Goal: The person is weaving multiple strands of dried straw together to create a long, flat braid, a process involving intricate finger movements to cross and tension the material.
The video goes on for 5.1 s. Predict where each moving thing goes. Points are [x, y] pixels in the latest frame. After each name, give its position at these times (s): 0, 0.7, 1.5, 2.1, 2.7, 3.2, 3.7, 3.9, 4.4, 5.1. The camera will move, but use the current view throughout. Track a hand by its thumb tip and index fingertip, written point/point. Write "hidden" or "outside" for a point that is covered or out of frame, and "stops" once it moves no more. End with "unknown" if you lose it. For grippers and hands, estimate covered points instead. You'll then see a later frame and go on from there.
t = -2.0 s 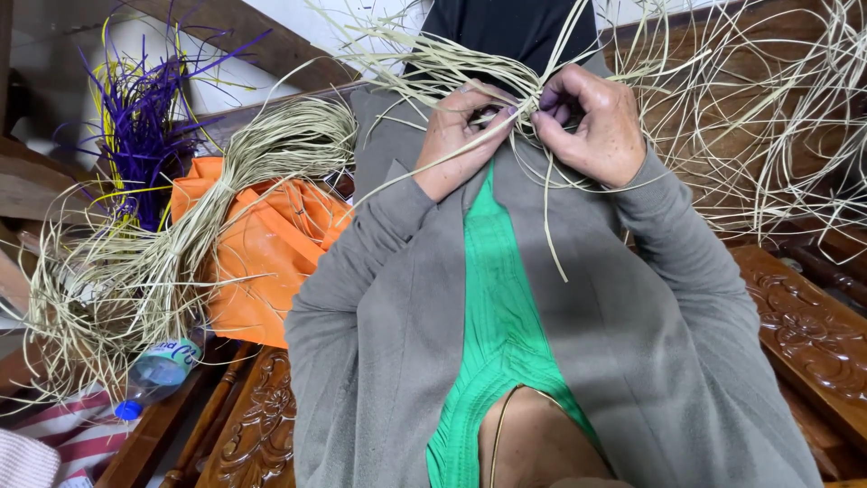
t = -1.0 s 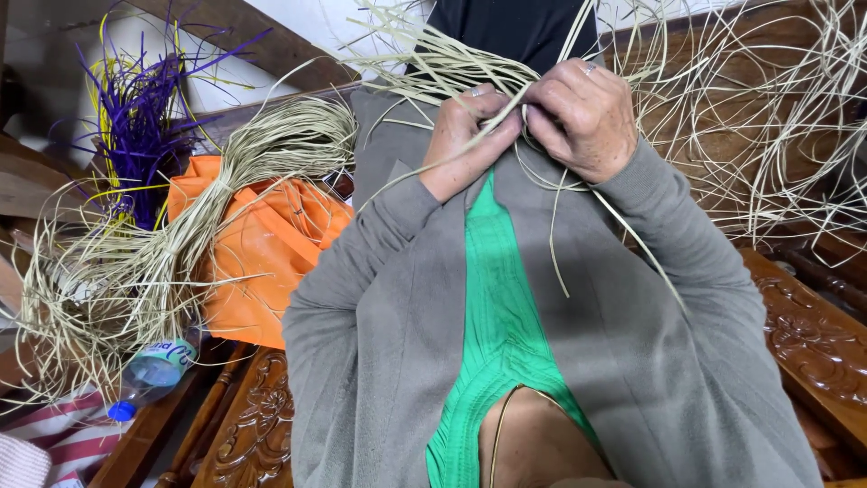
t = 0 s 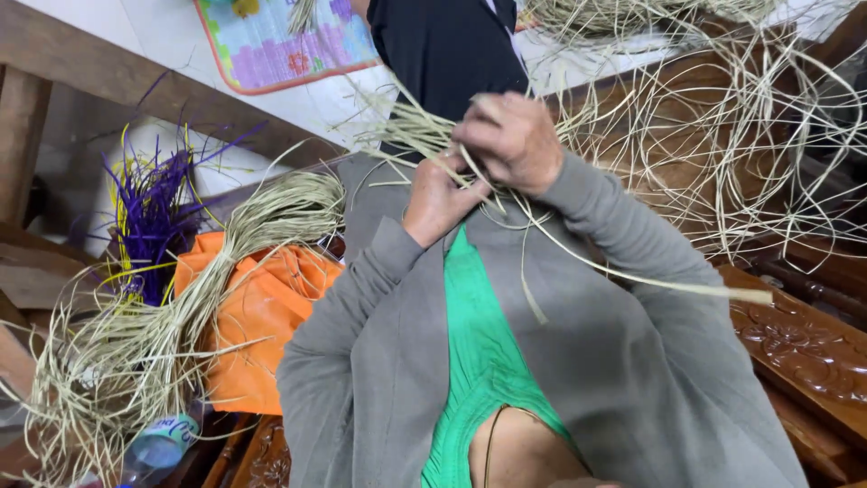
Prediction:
left hand: [485, 177]/[480, 176] [464, 146]/[469, 153] [472, 158]/[475, 163] [476, 160]/[479, 158] [475, 158]/[478, 157] [471, 160]/[471, 164] [451, 154]/[449, 144] [464, 168]/[445, 153] [464, 137]/[441, 159] [463, 147]/[433, 171]
right hand: [462, 136]/[461, 132] [485, 152]/[481, 147] [483, 158]/[480, 143] [475, 156]/[479, 149] [485, 159]/[482, 162] [466, 95]/[467, 95] [464, 196]/[497, 162] [463, 194]/[483, 165] [557, 170]/[552, 154] [468, 146]/[467, 124]

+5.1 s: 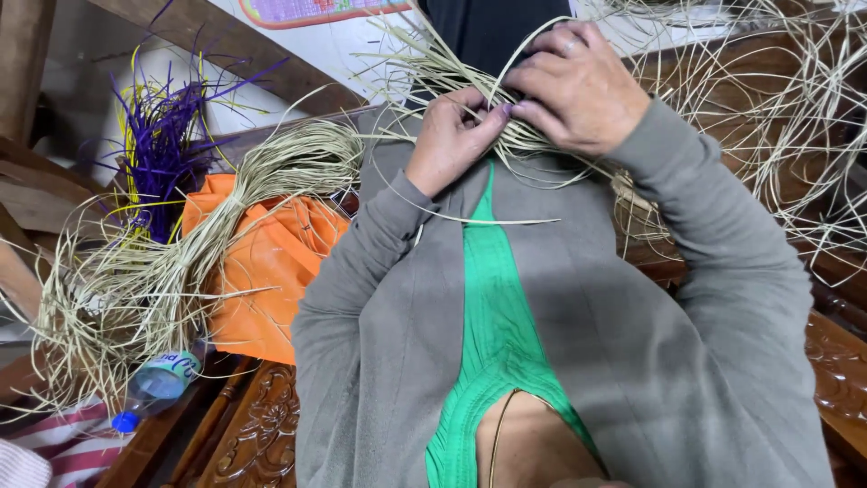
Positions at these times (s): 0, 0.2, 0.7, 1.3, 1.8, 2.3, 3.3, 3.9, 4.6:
partly woven straw bundle: [501, 114] [494, 110] [499, 114] [470, 117] [452, 113] [450, 107] [454, 123] [455, 116] [468, 128]
left hand: [505, 108]/[470, 131] [489, 98]/[458, 124] [503, 127]/[486, 127] [461, 123]/[454, 123] [440, 106]/[426, 128] [252, 63]/[256, 121] [438, 102]/[433, 118] [444, 95]/[433, 117] [455, 121]/[445, 131]
right hand: [513, 107]/[515, 81] [508, 136]/[556, 119] [473, 190]/[512, 87] [460, 173]/[484, 88] [496, 145]/[490, 118] [510, 115]/[500, 112] [462, 176]/[448, 93] [484, 96]/[483, 110] [482, 158]/[489, 80]

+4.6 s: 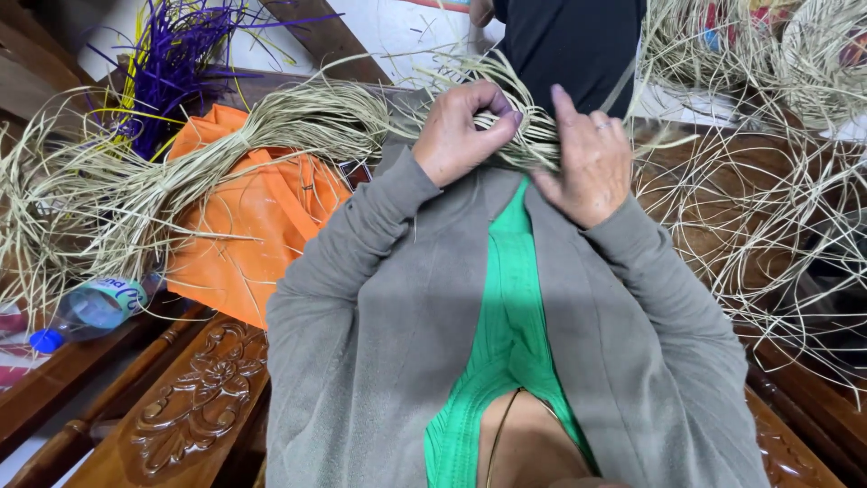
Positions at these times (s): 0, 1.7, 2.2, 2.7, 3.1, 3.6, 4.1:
long single straw strand: hidden hidden hidden [623, 153] [683, 176] [735, 181] [597, 190]
left hand: [516, 117]/[503, 124] [367, 169]/[360, 167] [378, 161]/[374, 156] [365, 158]/[363, 151] [365, 153]/[361, 145] [386, 118]/[387, 113] [576, 180]/[588, 166]

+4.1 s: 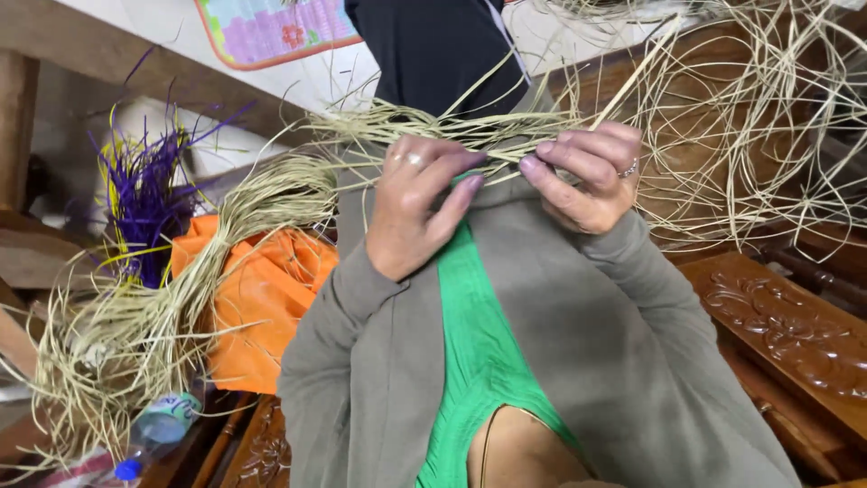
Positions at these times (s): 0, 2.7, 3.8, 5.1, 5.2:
long single straw strand: [504, 176] hidden [415, 166] [465, 64] [492, 129]
left hand: [476, 177]/[484, 158] [248, 172]/[208, 143] [383, 120]/[386, 117] [240, 59]/[253, 59] [249, 64]/[285, 58]

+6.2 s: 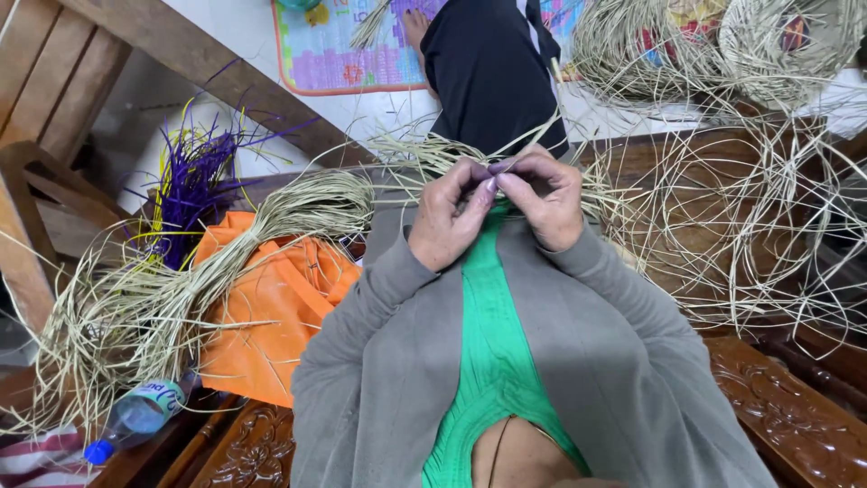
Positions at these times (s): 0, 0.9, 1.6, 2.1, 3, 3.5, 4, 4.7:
long single straw strand: [496, 174] [501, 180] [421, 165] [474, 203] [511, 127] [548, 137] [484, 161] [472, 172]
left hand: [490, 180]/[493, 183] [455, 256]/[442, 266] [393, 218]/[389, 227] [470, 215]/[478, 227] [471, 211]/[467, 232] [466, 237]/[465, 257] [437, 230]/[434, 246] [468, 184]/[467, 174]
right hand: [499, 178]/[497, 167] [584, 56]/[589, 64] [689, 42]/[680, 47] [487, 209]/[469, 203] [566, 34]/[566, 41] unknown

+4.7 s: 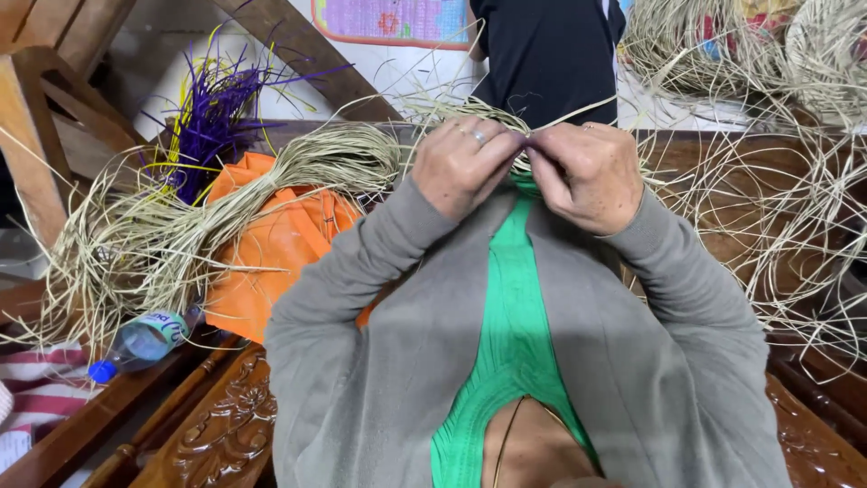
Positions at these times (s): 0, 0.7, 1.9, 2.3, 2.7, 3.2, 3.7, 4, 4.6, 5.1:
long single straw strand: [526, 141] [543, 160] [619, 104] [622, 133] [627, 174] [619, 158] [609, 172] [533, 181] [495, 161] [533, 216]
left hand: [520, 154]/[520, 142] [458, 76]/[460, 72] unknown
right hand: [529, 147]/[532, 151] [589, 202]/[584, 203] [846, 242]/[842, 240] [832, 155]/[847, 139] [616, 174]/[630, 168] [701, 136]/[710, 145] [862, 193]/outside [658, 221]/[643, 174] [533, 146]/[526, 132] [546, 158]/[537, 159]

